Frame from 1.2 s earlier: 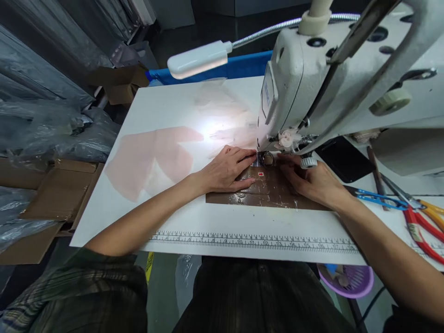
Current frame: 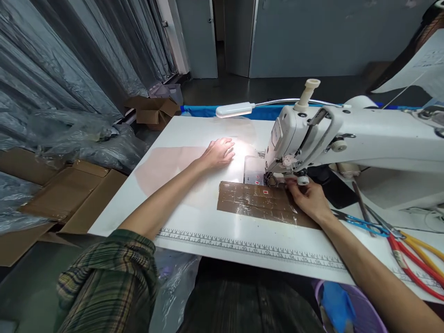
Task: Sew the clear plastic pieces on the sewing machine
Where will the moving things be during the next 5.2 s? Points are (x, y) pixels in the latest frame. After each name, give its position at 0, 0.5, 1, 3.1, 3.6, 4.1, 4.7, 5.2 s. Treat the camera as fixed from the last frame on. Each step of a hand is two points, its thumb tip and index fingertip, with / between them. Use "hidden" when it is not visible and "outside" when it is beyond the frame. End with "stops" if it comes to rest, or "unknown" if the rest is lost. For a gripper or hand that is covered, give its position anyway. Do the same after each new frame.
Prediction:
sheer pale pink piece: hidden hidden hidden (163, 172) (164, 173) (168, 176) (244, 232) (258, 206)
left hand: (232, 154)/(235, 148) (222, 146)/(221, 152) (228, 145)/(229, 139) (152, 160)/(156, 159) (152, 160)/(156, 159) (169, 162)/(174, 161) (289, 248)/(298, 217) (251, 193)/(247, 195)

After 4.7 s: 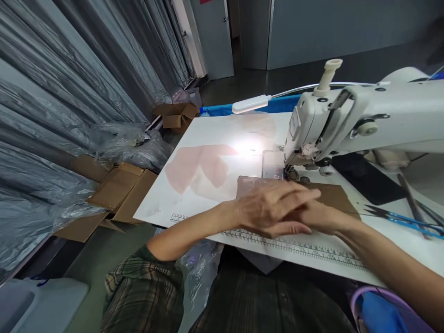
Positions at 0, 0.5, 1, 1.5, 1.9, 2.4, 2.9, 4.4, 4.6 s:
sheer pale pink piece: (262, 222) (277, 198) (278, 193) (280, 195) (294, 228) (282, 196) (268, 200) (261, 196) (262, 196)
left hand: (309, 239)/(320, 209) (269, 186)/(265, 188) (267, 170)/(259, 173) (265, 166)/(257, 171) (280, 210)/(268, 207) (260, 176)/(251, 177) (269, 180)/(270, 187) (254, 182)/(248, 167) (254, 183)/(248, 167)
right hand: (272, 216)/(266, 209) (297, 198)/(291, 191) (292, 179)/(301, 188) (292, 173)/(297, 187) (338, 253)/(326, 241) (306, 183)/(312, 186) (270, 183)/(268, 186) (292, 192)/(277, 186) (293, 191)/(279, 185)

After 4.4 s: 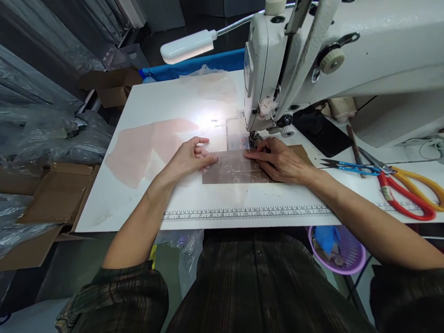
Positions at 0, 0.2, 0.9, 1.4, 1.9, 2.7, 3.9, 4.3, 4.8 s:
sheer pale pink piece: (229, 173) (229, 173) (227, 173) (227, 171) (229, 171) (230, 166) (233, 165) stops
left hand: (218, 160)/(211, 143) (218, 160)/(211, 143) (212, 140)/(207, 134) (246, 122)/(248, 126) (240, 156)/(240, 152) (243, 156)/(248, 144) (247, 163)/(247, 163) (246, 165)/(249, 155) (246, 158)/(248, 147)
right hand: (258, 162)/(243, 158) (258, 161)/(245, 158) (259, 171)/(246, 170) (261, 169)/(247, 169) (260, 170)/(246, 168) (261, 166)/(248, 164) (263, 166)/(250, 163) (262, 164)/(249, 159) (263, 163)/(250, 159)

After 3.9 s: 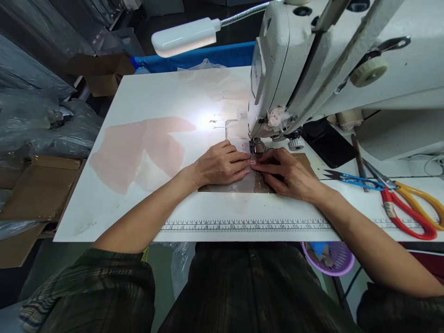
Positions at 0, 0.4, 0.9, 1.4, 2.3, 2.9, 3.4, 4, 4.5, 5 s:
sheer pale pink piece: (232, 171) (231, 170) (232, 167) (233, 169) (232, 167) (231, 164) (231, 164) (231, 162) (231, 158) (232, 154)
left hand: (247, 170)/(247, 170) (246, 173)/(249, 161) (246, 164)/(248, 152) (238, 182)/(243, 177) (240, 201)/(247, 196) (242, 198)/(245, 193) (244, 191)/(248, 179) (244, 184)/(249, 166) (245, 180)/(250, 160) (244, 178)/(250, 156)
right hand: (264, 175)/(250, 171) (263, 173)/(250, 167) (264, 172)/(250, 167) (272, 161)/(261, 159) (262, 175)/(248, 171) (262, 172)/(248, 169) (261, 171)/(247, 162) (262, 173)/(247, 163) (261, 169)/(248, 159) (272, 165)/(261, 156)

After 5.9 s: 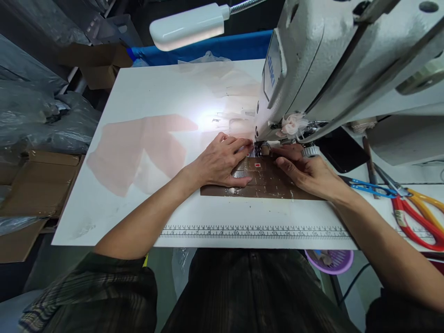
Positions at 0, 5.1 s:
sheer pale pink piece: (234, 151) (230, 167)
left hand: (250, 179)/(253, 151) (232, 172)/(242, 148)

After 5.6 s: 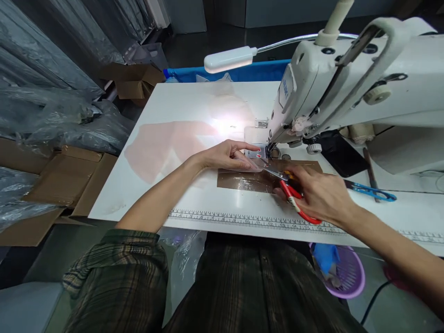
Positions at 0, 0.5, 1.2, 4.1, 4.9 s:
sheer pale pink piece: (244, 164) (240, 164) (241, 165) (214, 121) (228, 99)
red-handled scissors: (287, 187) (272, 180) (274, 180) hidden hidden
left hand: (251, 171)/(261, 151) (249, 168)/(258, 149) (249, 169)/(259, 149) (212, 114)/(211, 114) (174, 113)/(170, 103)
right hand: (281, 188)/(287, 173) (265, 182)/(271, 168) (266, 182)/(269, 177) unknown

